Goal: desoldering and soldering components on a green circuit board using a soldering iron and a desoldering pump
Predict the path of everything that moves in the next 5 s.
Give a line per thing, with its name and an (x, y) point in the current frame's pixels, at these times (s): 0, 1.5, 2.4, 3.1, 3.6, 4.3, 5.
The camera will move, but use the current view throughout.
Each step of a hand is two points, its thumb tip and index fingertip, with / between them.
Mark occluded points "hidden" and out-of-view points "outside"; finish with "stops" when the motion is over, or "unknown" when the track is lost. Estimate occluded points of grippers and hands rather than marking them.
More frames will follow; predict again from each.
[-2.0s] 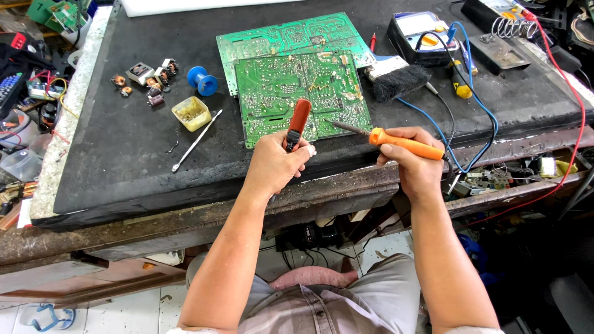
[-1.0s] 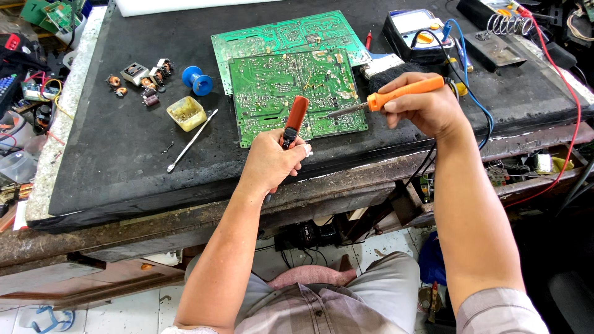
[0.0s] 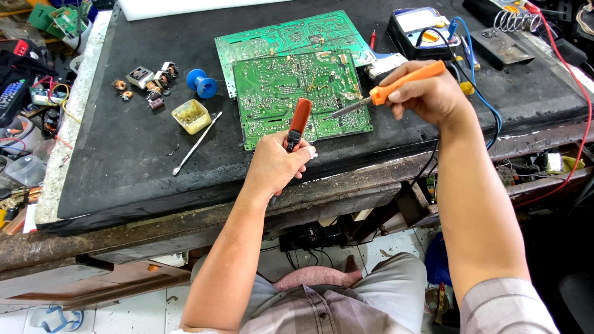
orange-handled soldering iron: (387, 91) (383, 142) (385, 91) (374, 70) (376, 75) (375, 150) (366, 162)
right hand: (394, 101)/(386, 89) (385, 145)/(389, 139) (392, 101)/(386, 88) (382, 74)/(370, 66) (383, 79)/(373, 71) (370, 156)/(380, 147) (361, 166)/(374, 150)

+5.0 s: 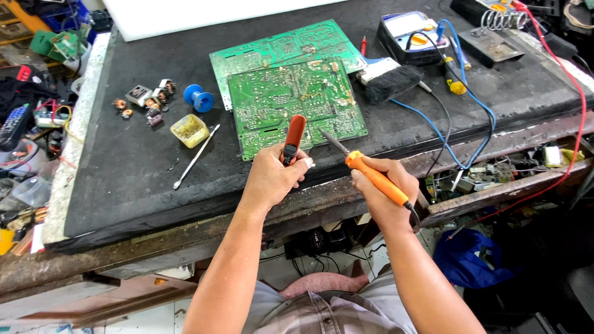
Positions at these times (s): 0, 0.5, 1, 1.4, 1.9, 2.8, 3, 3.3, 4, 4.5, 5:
orange-handled soldering iron: (362, 166) (369, 160) (370, 154) (371, 158) (370, 159) (363, 147) (365, 147) (368, 149) (373, 148) (378, 145) (378, 144)
red and black desoldering pump: (290, 152) (163, 124) (173, 112) (291, 108) (314, 119) (313, 123) (313, 123) (312, 125) (302, 122) (192, 110) (154, 137)
small yellow flux tub: (189, 131) (190, 130) (193, 110) (304, 110) (312, 108) (325, 104) (325, 105) (324, 106) (319, 101) (213, 103) (178, 136)
left hand: (306, 164)/(306, 161) (189, 140)/(169, 125) (204, 129)/(177, 104) (295, 125)/(307, 89) (312, 125)/(334, 101) (307, 128)/(332, 107) (306, 127)/(333, 106) (306, 128)/(333, 108) (305, 124)/(324, 104) (223, 118)/(194, 98) (181, 144)/(157, 137)
right hand: (357, 171)/(369, 154) (364, 167)/(375, 152) (365, 161)/(376, 147) (363, 165)/(374, 151) (363, 167)/(374, 151) (356, 156)/(365, 138) (361, 157)/(369, 138) (364, 157)/(372, 137) (367, 154)/(376, 139) (376, 149)/(382, 139) (376, 147)/(382, 137)

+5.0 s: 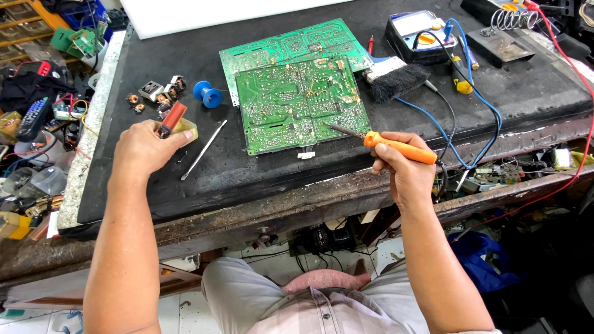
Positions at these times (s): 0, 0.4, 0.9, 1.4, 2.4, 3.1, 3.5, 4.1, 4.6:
orange-handled soldering iron: (381, 142) (380, 143) (379, 142) (380, 141) (379, 142) (367, 161) (374, 155) stops
red and black desoldering pump: (163, 132) (166, 131) (228, 161) stops
left hand: (188, 139)/(166, 131) (193, 133)/(176, 131) (256, 153)/(244, 138) (256, 152)/(244, 138) (257, 156)/(245, 141) stops
right hand: (378, 145)/(385, 135) (377, 149)/(383, 140) (376, 151)/(385, 136) (378, 150)/(386, 133) (378, 150)/(385, 135) (362, 163)/(374, 151) (369, 159)/(379, 150) stops

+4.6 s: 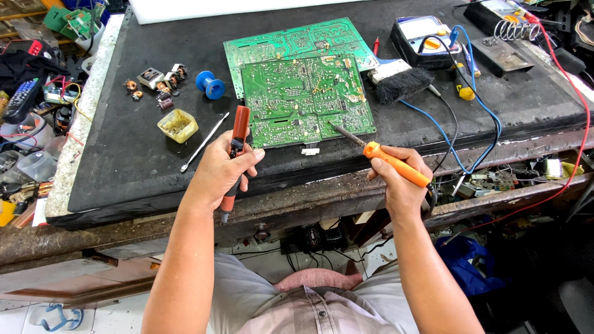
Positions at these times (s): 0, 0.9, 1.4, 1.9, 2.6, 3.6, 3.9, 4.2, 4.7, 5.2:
orange-handled soldering iron: (380, 155) (383, 145) (393, 125) (389, 99) (390, 101) (372, 162) (377, 157) (379, 155) (378, 158) (376, 159)
red and black desoldering pump: (235, 158) (234, 158) (235, 158) (236, 158) (236, 159) (237, 158) (237, 158) (238, 157) (244, 135) (299, 69)
left hand: (261, 153)/(251, 136) (260, 158)/(251, 137) (260, 159)/(251, 139) (261, 159)/(251, 137) (261, 159)/(251, 138) (263, 158)/(253, 142) (263, 159)/(253, 142) (262, 158)/(252, 140) (261, 129)/(260, 122) (307, 65)/(307, 56)
right hand: (373, 159)/(384, 149) (378, 153)/(387, 138) (389, 136)/(392, 118) (394, 108)/(387, 91) (397, 110)/(387, 93) (365, 166)/(377, 156) (371, 163)/(382, 152) (373, 160)/(384, 149) (372, 162)/(382, 151) (371, 165)/(381, 156)

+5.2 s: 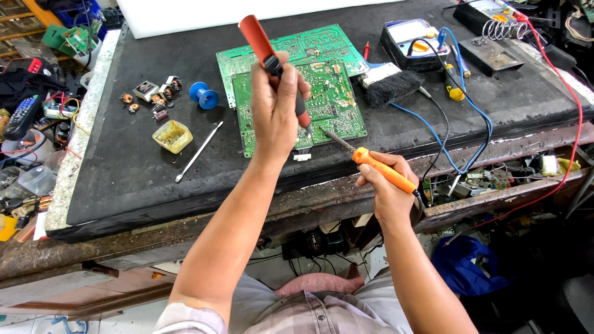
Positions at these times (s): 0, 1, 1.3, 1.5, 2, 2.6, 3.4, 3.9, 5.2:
orange-handled soldering iron: (368, 161) (366, 162) (367, 162) (402, 161) (415, 164) (394, 126) (407, 106) (422, 78) (356, 164)
red and black desoldering pump: (280, 77) (293, 75) (298, 75) (337, 81) (218, 131) (222, 116) (221, 127) (220, 134) (220, 134)
green circuit board with white connector: (302, 107) (302, 107) (302, 107) (302, 107) (302, 107) (302, 107) (319, 101) (335, 77) (334, 120)
left hand: (290, 72)/(291, 64) (301, 69)/(304, 62) (311, 71)/(313, 65) (350, 90)/(352, 87) (231, 139)/(207, 111) (262, 144)/(242, 114) (248, 109)/(244, 95) (324, 119)/(307, 98) (327, 148)/(315, 132)
right hand: (362, 167)/(372, 158) (362, 168)/(371, 160) (363, 168)/(372, 161) (399, 166)/(408, 160) (412, 167)/(423, 157) (376, 139)/(387, 122) (387, 120)/(389, 111) (402, 90)/(412, 79) (342, 175)/(339, 171)

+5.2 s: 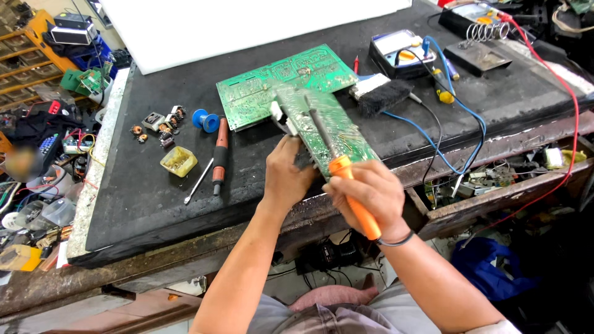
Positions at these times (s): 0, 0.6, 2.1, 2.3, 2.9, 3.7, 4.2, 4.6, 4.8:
orange-handled soldering iron: (343, 172) (361, 156) (374, 172) (371, 170) (364, 166) (360, 173) (359, 175) (356, 178) (353, 179)
left hand: (321, 159)/(309, 145) (314, 154)/(311, 138) (309, 151)/(309, 145) (307, 152)/(308, 148) (306, 150)/(310, 140) (304, 152)/(308, 142) (303, 155)/(308, 141) stops
right hand: (332, 183)/(327, 179) (340, 184)/(351, 157) (381, 174)/(380, 167) (374, 176)/(377, 166) (367, 168)/(372, 161) (362, 179)/(369, 168) (361, 182)/(369, 170) (356, 185)/(368, 173) (353, 187)/(365, 174)

